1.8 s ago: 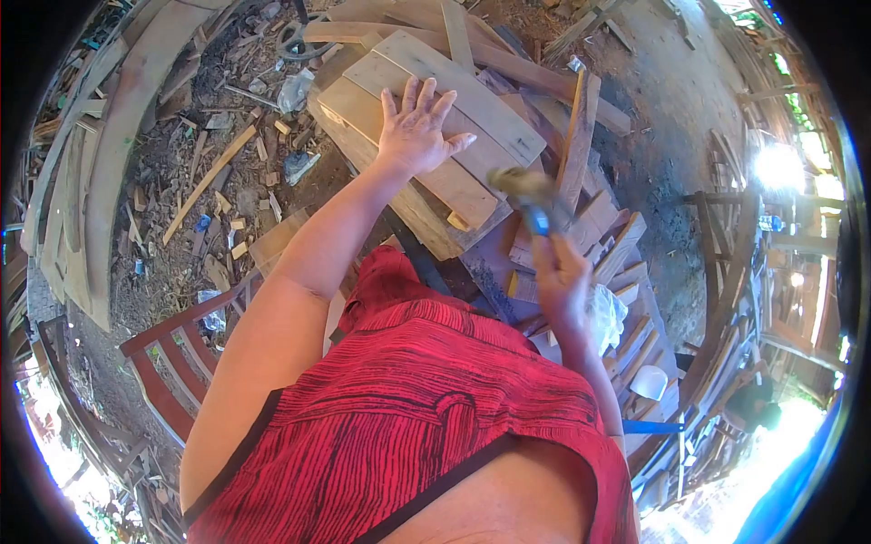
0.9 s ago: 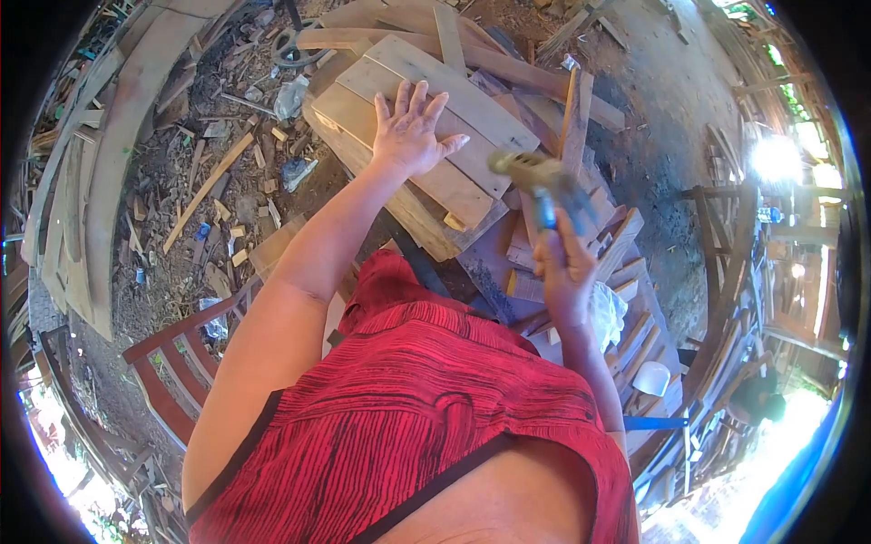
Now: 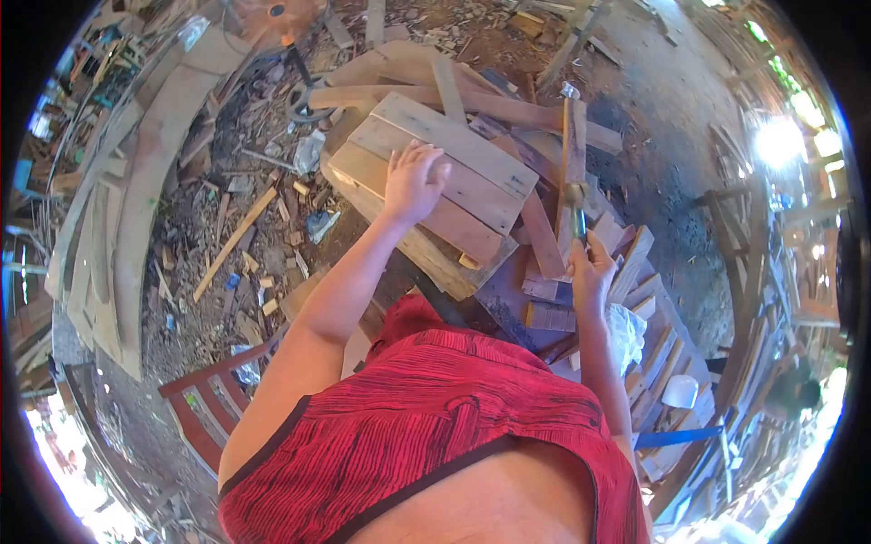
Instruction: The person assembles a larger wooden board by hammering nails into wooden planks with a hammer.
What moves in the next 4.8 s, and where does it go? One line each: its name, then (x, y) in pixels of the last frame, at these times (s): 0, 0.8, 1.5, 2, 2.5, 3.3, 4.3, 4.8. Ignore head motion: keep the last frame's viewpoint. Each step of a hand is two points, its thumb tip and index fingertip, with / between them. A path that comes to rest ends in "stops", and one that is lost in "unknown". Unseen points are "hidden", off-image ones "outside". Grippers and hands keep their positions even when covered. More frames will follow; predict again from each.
claw hammer with blue handle: (580, 220) (563, 254) stops
white plastic bag: (625, 336) (625, 336) (636, 347) (616, 336) stops
left hand: (449, 175)/(437, 150) (482, 274)/(497, 237) (625, 380)/(631, 368) (615, 323)/(629, 311) (608, 328)/(628, 314) (601, 345)/(616, 317) (591, 337)/(616, 319) (589, 324)/(604, 308)
right hand: (576, 240)/(579, 229) (585, 304)/(595, 289) (582, 352)/(606, 338) (618, 342)/(617, 335) (619, 329)/(626, 314) (612, 325)/(611, 314) (623, 320)/(626, 315) (631, 339)/(625, 341)

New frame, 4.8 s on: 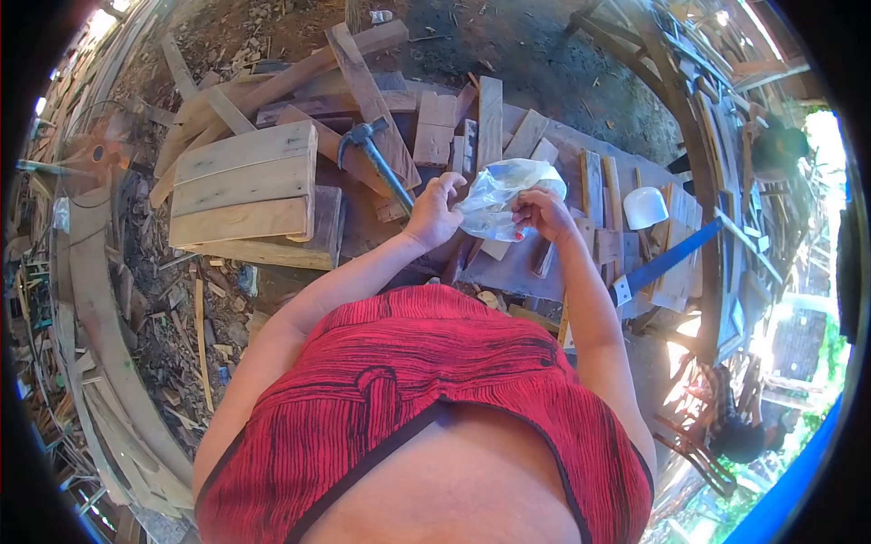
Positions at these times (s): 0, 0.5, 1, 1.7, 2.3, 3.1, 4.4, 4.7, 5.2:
claw hammer with blue handle: (382, 165) (382, 165) (382, 165) (382, 165) (377, 163) (384, 160) (353, 158) (327, 176) (322, 201)
small metal nail: hidden (492, 211) (484, 216) (430, 211) (354, 218) (276, 229) (288, 234) stops
left hand: (458, 209)/(460, 183) (492, 223)/(494, 202) (479, 215)/(478, 214) (419, 215)/(427, 213) (285, 216)/(282, 215) (281, 228)/(276, 224) (284, 231)/(278, 228) stops
right hand: (523, 193)/(519, 199) (504, 204)/(500, 208) (485, 215)/(478, 223) (439, 212)/(431, 221) (392, 200)/(397, 191) (384, 188)/(387, 160) (326, 186)/(323, 170) (299, 202)/(298, 180) (304, 226)/(302, 203)

